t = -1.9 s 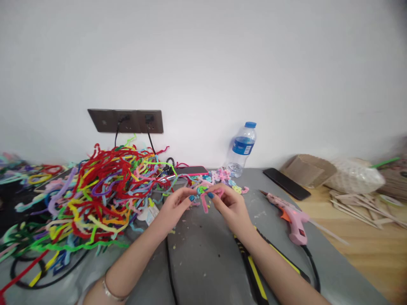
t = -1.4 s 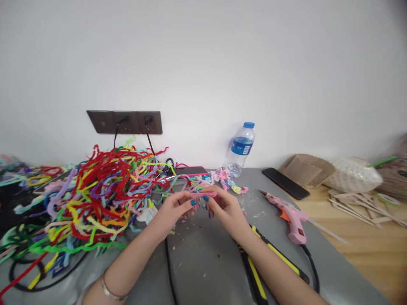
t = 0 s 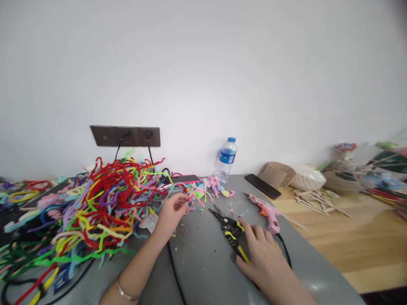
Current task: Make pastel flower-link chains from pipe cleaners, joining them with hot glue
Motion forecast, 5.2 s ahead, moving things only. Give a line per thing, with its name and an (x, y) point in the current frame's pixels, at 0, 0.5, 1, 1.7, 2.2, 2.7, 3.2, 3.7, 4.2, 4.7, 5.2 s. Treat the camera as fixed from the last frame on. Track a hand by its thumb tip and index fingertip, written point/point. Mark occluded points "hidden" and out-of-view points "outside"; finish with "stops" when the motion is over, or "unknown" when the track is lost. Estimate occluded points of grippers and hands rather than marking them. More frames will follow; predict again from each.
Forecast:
black and yellow wire cutters: (236, 236) (226, 219) (221, 220) (225, 223) (222, 232) stops
pink pipe cleaner piece: (195, 195) (188, 193) (190, 198) (192, 200) (192, 200) (193, 201) (198, 200) (199, 200) (198, 208) (196, 227) (197, 226)
left hand: (192, 204)/(190, 202) (188, 198)/(188, 197) (189, 202)/(191, 200) (192, 204)/(192, 203) (189, 205)/(189, 202) (189, 204)/(190, 203) (192, 205)/(193, 204) (193, 205)/(194, 204) (189, 209)/(193, 210) (190, 230)/(193, 229) (194, 212)/(194, 214)
right hand: (244, 251)/(239, 222) (232, 230)/(227, 215) (225, 231)/(223, 218) (229, 233)/(225, 222) (227, 244)/(219, 225) (195, 201)/(193, 202) (202, 201)/(200, 202) (205, 198)/(203, 202) (204, 206)/(200, 208) (204, 218)/(203, 220) (198, 210)/(199, 214)

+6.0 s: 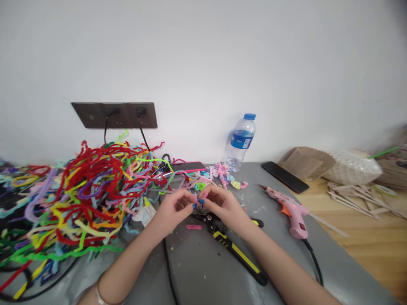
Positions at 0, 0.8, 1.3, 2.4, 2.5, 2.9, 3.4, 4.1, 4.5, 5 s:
left hand: (195, 205)/(195, 204) (195, 196)/(190, 198) (195, 202)/(197, 205) (193, 201)/(194, 201) (193, 201)/(195, 200) (192, 200)/(195, 201) (188, 198)/(191, 201) (187, 202)/(191, 206) (189, 204)/(191, 209) (190, 206)/(192, 210)
right hand: (198, 199)/(201, 202) (206, 191)/(204, 192) (197, 201)/(199, 203) (201, 195)/(204, 199) (201, 195)/(204, 199) (201, 195)/(205, 199) (198, 198)/(203, 203) (201, 199)/(200, 202) (202, 200)/(201, 203) (201, 206)/(202, 209)

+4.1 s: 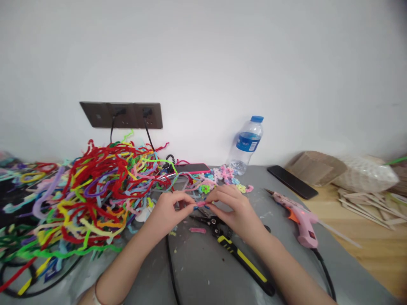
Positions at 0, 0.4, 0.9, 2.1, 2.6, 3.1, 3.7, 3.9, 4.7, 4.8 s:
pink pipe cleaner piece: (198, 230) (198, 230) (198, 230) (198, 231) (199, 206) stops
pink pipe cleaner piece: (200, 204) (201, 204) (201, 209) (201, 201) (201, 198) (201, 199) (201, 196) stops
left hand: (192, 204)/(195, 208) (193, 206)/(195, 211) (194, 208)/(197, 212) (187, 228)/(192, 230) (190, 207)/(191, 204) (189, 205)/(193, 195) (190, 205)/(194, 193) (191, 205)/(194, 193) (190, 203)/(198, 195) (190, 204)/(201, 197)
right hand: (206, 201)/(205, 204) (207, 202)/(206, 205) (206, 209)/(206, 211) (207, 201)/(211, 203) (207, 198)/(208, 201) (206, 199)/(208, 201) (207, 196)/(210, 200) stops

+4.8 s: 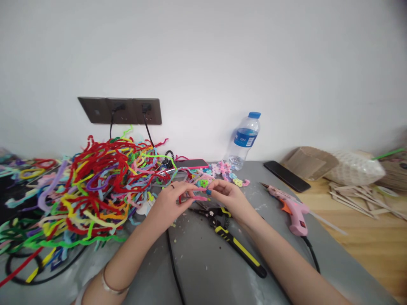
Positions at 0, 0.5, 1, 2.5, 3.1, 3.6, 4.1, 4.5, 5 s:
pink pipe cleaner piece: (200, 198) (200, 198) (200, 197) (201, 198) (194, 188) (194, 190) (190, 215) stops
pink pipe cleaner piece: (200, 189) (200, 189) (201, 189) (201, 189) (197, 197) (197, 198) (199, 201) (201, 198) (203, 201)
left hand: (189, 197)/(199, 190) (189, 197)/(198, 186) (190, 196)/(198, 188) (191, 196)/(197, 184) (186, 190)/(189, 189) (185, 192)/(190, 192) (197, 205)/(198, 201) (199, 197)/(198, 201) (200, 201)/(201, 203)
right hand: (205, 191)/(209, 191) (205, 192)/(204, 190) (205, 191)/(204, 188) (207, 189)/(208, 191) (203, 195)/(205, 197) (203, 197)/(206, 196) (201, 200)/(202, 198) (203, 199)/(203, 197) (203, 200)/(206, 203)

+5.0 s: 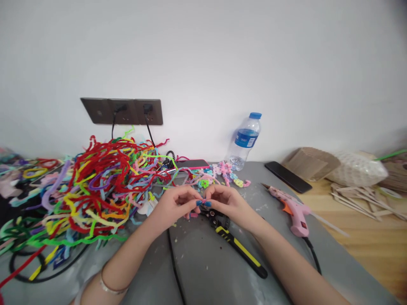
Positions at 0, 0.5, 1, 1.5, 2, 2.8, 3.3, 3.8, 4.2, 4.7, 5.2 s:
pink pipe cleaner piece: (203, 202) (206, 208) (207, 221) (207, 218) (205, 207) (208, 222) (208, 227) (201, 194) (202, 195) (202, 199) (204, 199)
left hand: (200, 202)/(202, 203) (203, 209)/(202, 211) (208, 224)/(201, 226) (208, 220)/(200, 222) (203, 208)/(200, 211) (211, 228)/(207, 227) (210, 236)/(206, 237) (200, 193)/(200, 195) (204, 194)/(198, 196) (199, 199)/(201, 201) (200, 199)/(202, 201)
right hand: (204, 201)/(207, 203) (205, 209)/(208, 211) (206, 221)/(208, 224) (207, 217)/(210, 221) (208, 210)/(206, 207) (207, 225)/(210, 218) (206, 235)/(210, 222) (206, 195)/(205, 192) (205, 196)/(203, 193) (206, 195)/(205, 199) (207, 197)/(207, 198)

